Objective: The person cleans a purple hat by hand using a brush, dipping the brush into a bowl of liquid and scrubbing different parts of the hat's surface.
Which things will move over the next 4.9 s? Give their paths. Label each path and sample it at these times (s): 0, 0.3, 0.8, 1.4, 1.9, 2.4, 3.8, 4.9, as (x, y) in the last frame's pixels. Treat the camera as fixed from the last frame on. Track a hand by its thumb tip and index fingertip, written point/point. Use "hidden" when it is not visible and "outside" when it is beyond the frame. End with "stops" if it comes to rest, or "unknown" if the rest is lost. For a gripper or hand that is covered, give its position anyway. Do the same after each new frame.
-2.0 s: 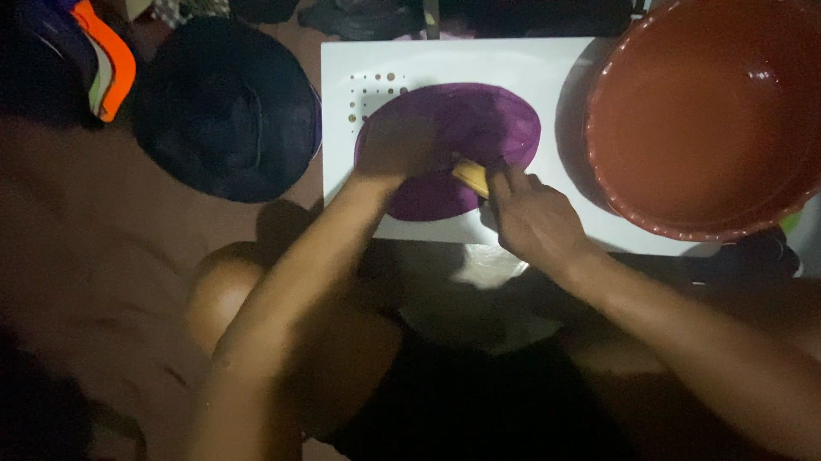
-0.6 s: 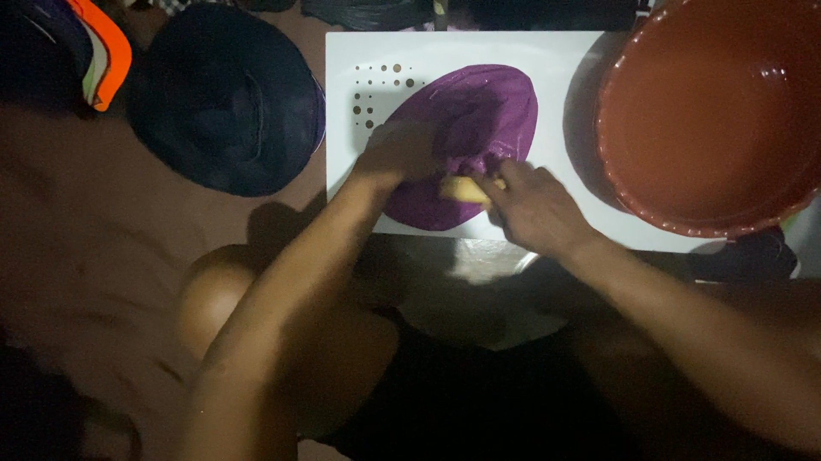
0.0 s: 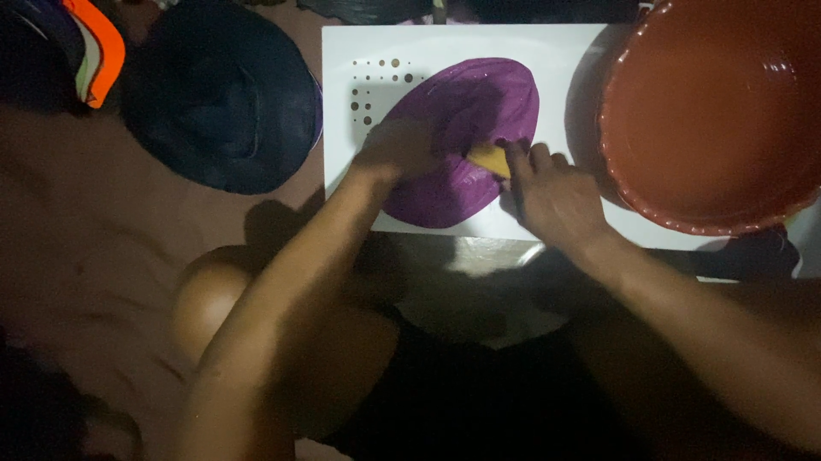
yellow scrub brush: (496, 161) (511, 150) (484, 179) (500, 165) (496, 161) (491, 168) (514, 144) (478, 193)
left hand: (440, 144)/(432, 145) (457, 135)/(465, 96) (469, 150)/(449, 88) (446, 156)/(457, 101) (439, 194)/(433, 90) (438, 185)/(435, 93) (437, 195)/(432, 91) (435, 181)/(436, 93)
right hand: (512, 189)/(507, 145) (514, 173)/(524, 136) (497, 195)/(495, 162) (499, 195)/(513, 154) (500, 188)/(511, 151) (498, 199)/(502, 149) (515, 169)/(527, 127) (499, 218)/(483, 174)

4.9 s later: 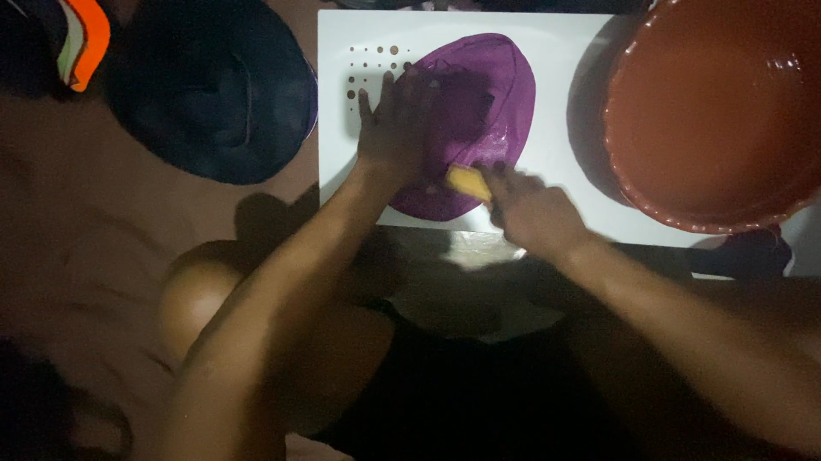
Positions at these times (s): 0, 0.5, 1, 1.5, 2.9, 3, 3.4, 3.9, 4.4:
yellow scrub brush: (476, 186) (506, 146) (485, 171) (479, 182) (480, 191) (487, 178) (500, 162) (484, 177) (482, 181)
left hand: (432, 173)/(436, 83) (430, 193)/(434, 83) (421, 129)/(431, 84) (437, 160)/(431, 85) (428, 150)/(440, 80) (457, 142)/(431, 86) (433, 165)/(426, 83) (447, 159)/(431, 81) (445, 167)/(431, 76)
right hand: (497, 212)/(481, 166) (511, 172)/(522, 130) (494, 198)/(497, 157) (492, 208)/(485, 162) (510, 218)/(485, 177) (502, 196)/(499, 159) (510, 184)/(519, 174) (504, 208)/(499, 168) (504, 205)/(497, 165)

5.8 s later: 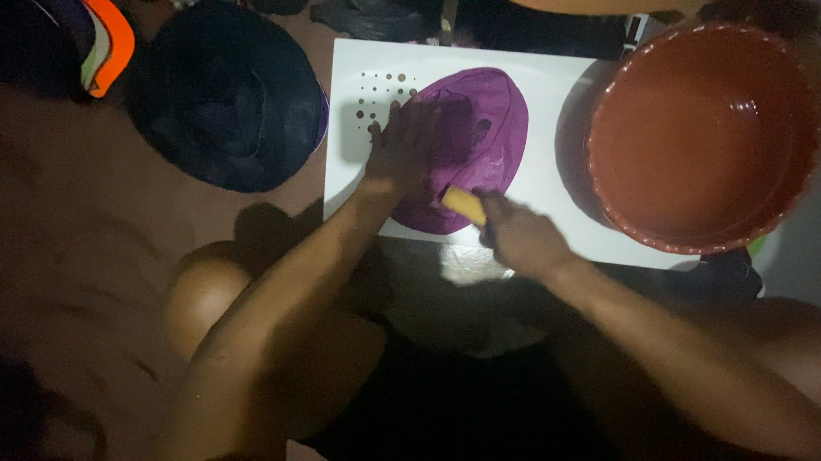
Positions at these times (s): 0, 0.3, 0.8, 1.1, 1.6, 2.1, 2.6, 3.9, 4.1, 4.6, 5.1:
yellow scrub brush: (470, 207) (475, 204) (489, 189) (480, 204) (513, 158) (471, 202) (470, 195) (465, 200) (477, 176) (470, 182) (460, 205)
left hand: (429, 191)/(437, 111) (425, 180)/(439, 113) (429, 183)/(436, 110) (430, 193)/(436, 112) (431, 194)/(437, 109) (423, 183)/(436, 115) (425, 179)/(440, 123) (431, 175)/(442, 119) (424, 174)/(442, 118) (425, 171)/(442, 123) (429, 180)/(441, 122)
right hand: (493, 231)/(481, 198) (489, 231)/(488, 202) (502, 213)/(503, 182) (495, 224)/(494, 198) (515, 188)/(533, 154) (489, 215)/(486, 195) (492, 201)/(483, 184) (480, 204)/(469, 188) (494, 179)/(493, 182) (474, 226)/(454, 209) (481, 218)/(458, 192)

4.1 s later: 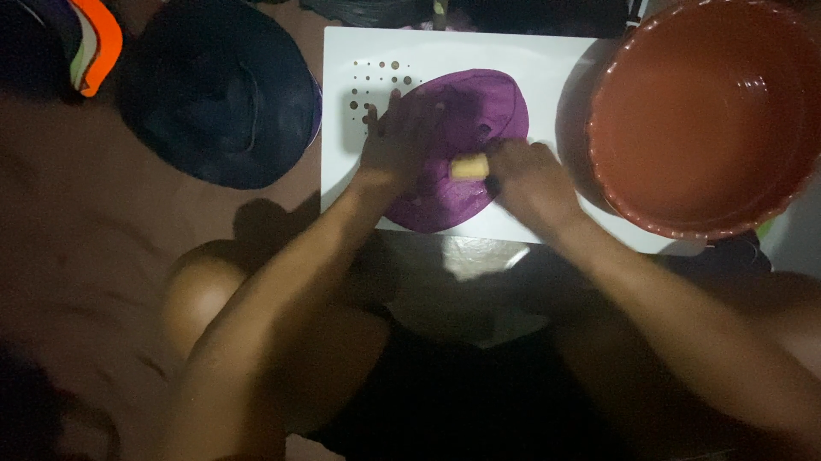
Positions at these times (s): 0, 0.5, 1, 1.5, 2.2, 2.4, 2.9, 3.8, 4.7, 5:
yellow scrub brush: (476, 166) (469, 173) (459, 197) (487, 152) (489, 150) (463, 192) (476, 167) (516, 134) (493, 169) (504, 154)
left hand: (423, 166)/(439, 108) (424, 162)/(439, 113) (428, 172)/(438, 111) (421, 157)/(438, 107) (426, 161)/(444, 107) (425, 169)/(441, 111) (423, 171)/(442, 111) (425, 172)/(447, 107) (425, 133)/(445, 103) (421, 146)/(444, 108)
right hand: (493, 169)/(493, 173) (474, 218)/(454, 201) (481, 210)/(457, 183) (507, 170)/(491, 136) (496, 177)/(483, 142) (475, 201)/(462, 177) (488, 177)/(483, 166) (515, 163)/(527, 118) (497, 197)/(500, 159) (509, 183)/(513, 151)

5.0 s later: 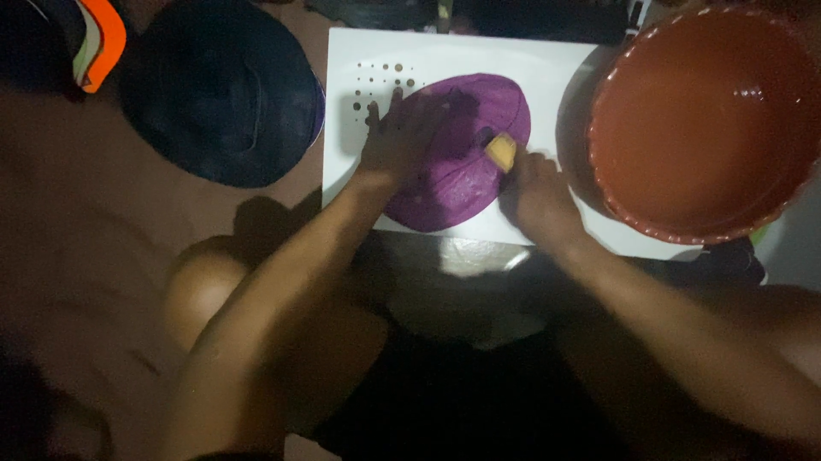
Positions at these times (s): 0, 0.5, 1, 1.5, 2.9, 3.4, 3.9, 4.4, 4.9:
yellow scrub brush: (504, 154) (465, 203) (500, 157) (519, 139) (486, 168) (506, 149) (499, 155) (469, 197) (463, 202)
left hand: (422, 144)/(445, 106) (427, 154)/(445, 108) (426, 183)/(446, 105) (428, 178)/(446, 105) (425, 151)/(446, 100) (428, 166)/(446, 103) (428, 183)/(445, 103) (434, 147)/(445, 101) (428, 139)/(441, 100)
right hand: (509, 182)/(514, 151) (488, 206)/(492, 176) (507, 186)/(510, 141) (517, 174)/(534, 132) (497, 190)/(494, 162) (510, 180)/(519, 136) (505, 182)/(516, 142) (485, 221)/(470, 177) (480, 223)/(469, 188)

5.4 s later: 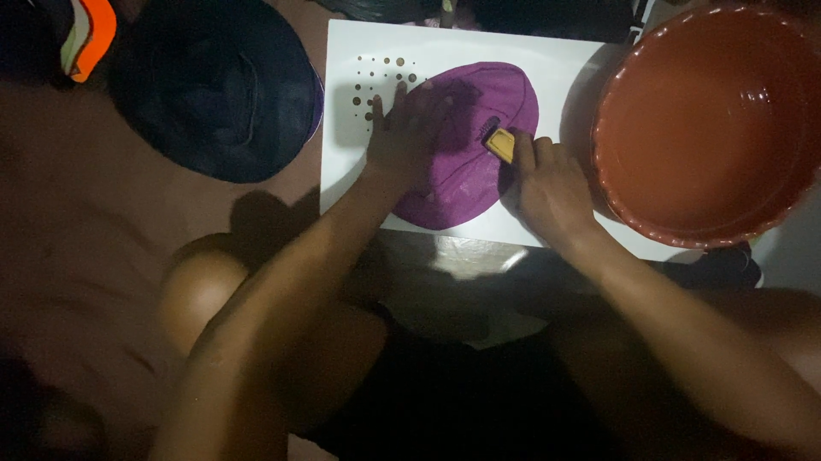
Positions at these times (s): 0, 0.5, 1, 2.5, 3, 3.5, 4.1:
yellow scrub brush: (504, 146) (503, 146) (501, 149) (474, 196) (463, 207) (481, 171) (486, 165)
left hand: (437, 159)/(448, 99) (429, 202)/(447, 98) (444, 169)/(447, 95) (436, 164)/(448, 99) (431, 154)/(446, 99) (437, 161)/(445, 98) (432, 145)/(445, 98)
right hand: (509, 178)/(519, 133) (509, 180)/(516, 131) (510, 173)/(512, 140) (495, 217)/(462, 185) (478, 224)/(462, 188) (492, 195)/(484, 158) (489, 187)/(493, 150)

